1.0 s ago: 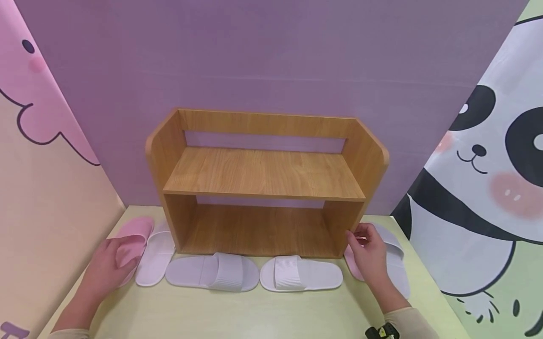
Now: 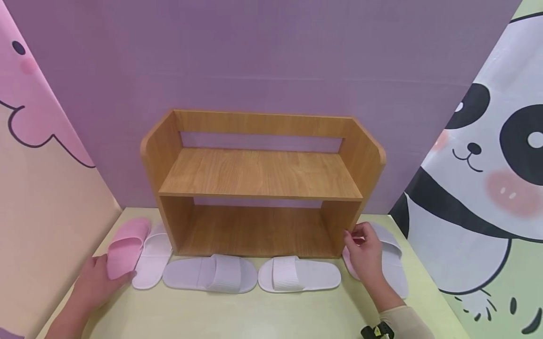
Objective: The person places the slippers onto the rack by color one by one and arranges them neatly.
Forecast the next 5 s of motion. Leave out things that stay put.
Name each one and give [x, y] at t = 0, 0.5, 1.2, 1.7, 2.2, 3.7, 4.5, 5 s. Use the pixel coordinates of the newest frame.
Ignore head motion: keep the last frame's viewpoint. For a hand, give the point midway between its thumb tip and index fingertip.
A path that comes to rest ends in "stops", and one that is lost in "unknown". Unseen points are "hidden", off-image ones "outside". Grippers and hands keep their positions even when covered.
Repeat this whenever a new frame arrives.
pink slipper: [126, 249] [126, 248] [126, 248] [126, 250] [125, 247] [121, 211] [117, 201] [112, 196]
left hand: [137, 260] [139, 262] [135, 260] [135, 268] [130, 263] [133, 233] [129, 225] [129, 223]

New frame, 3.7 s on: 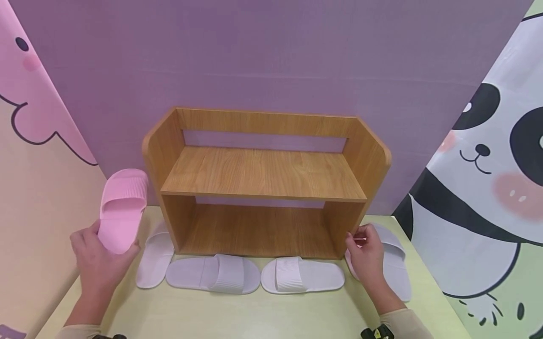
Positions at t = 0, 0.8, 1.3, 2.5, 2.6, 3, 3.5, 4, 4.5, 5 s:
pink slipper: [122, 210] [118, 200] [114, 194] [128, 192] [137, 189] [171, 181] [190, 173] [193, 166] [196, 169] [198, 168]
left hand: [135, 231] [131, 224] [130, 222] [147, 222] [154, 220] [179, 209] [197, 199] [200, 190] [204, 184] [205, 181]

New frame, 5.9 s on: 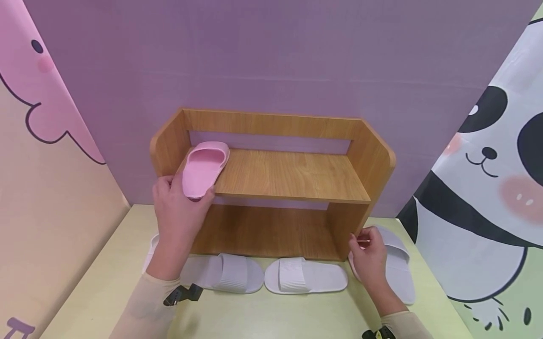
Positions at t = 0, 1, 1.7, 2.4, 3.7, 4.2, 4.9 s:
left hand: [212, 181] [211, 182] [193, 197] [184, 214] [192, 220] stops
right hand: [362, 233] [362, 233] [361, 233] [362, 233] [362, 233] [362, 234] [364, 251]

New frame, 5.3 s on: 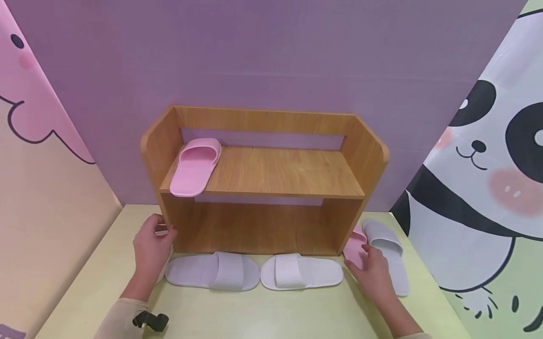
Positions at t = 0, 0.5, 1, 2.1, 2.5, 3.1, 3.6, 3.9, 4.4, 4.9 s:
pink slipper: [355, 249] [355, 249] [355, 248] [358, 238] [363, 230] [370, 221] [377, 212] [381, 206] [388, 198] [394, 194]
right hand: [362, 251] [360, 253] [357, 254] [361, 245] [366, 239] [372, 232] [378, 226] [381, 224] [389, 218] [393, 217]

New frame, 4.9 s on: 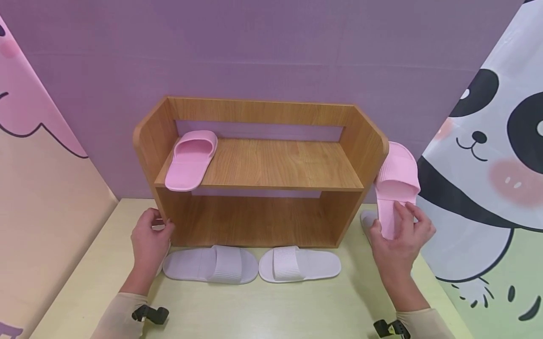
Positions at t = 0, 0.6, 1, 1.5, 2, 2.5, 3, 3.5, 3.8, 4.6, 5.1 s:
pink slipper: [397, 189] [404, 186] [410, 184] [397, 185] [355, 186] [324, 180] [291, 170] [263, 162] [253, 160] [238, 157] [232, 159]
right hand: [392, 210] [399, 211] [404, 210] [394, 212] [360, 213] [332, 208] [305, 195] [277, 181] [266, 176] [247, 170] [240, 179]

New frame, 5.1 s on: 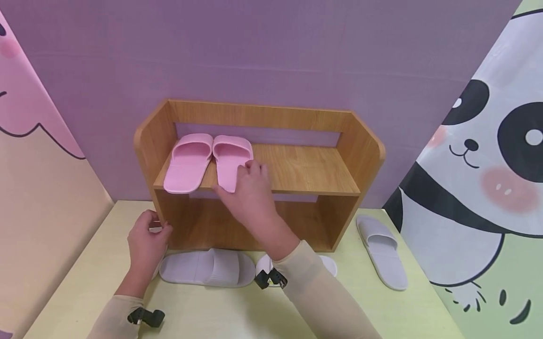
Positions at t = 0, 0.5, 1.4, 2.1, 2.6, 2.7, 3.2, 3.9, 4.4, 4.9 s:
right hand: [239, 182] [234, 183] [232, 184] [246, 186] [269, 210] [272, 216] [288, 244] [307, 260] [311, 264] [316, 266]

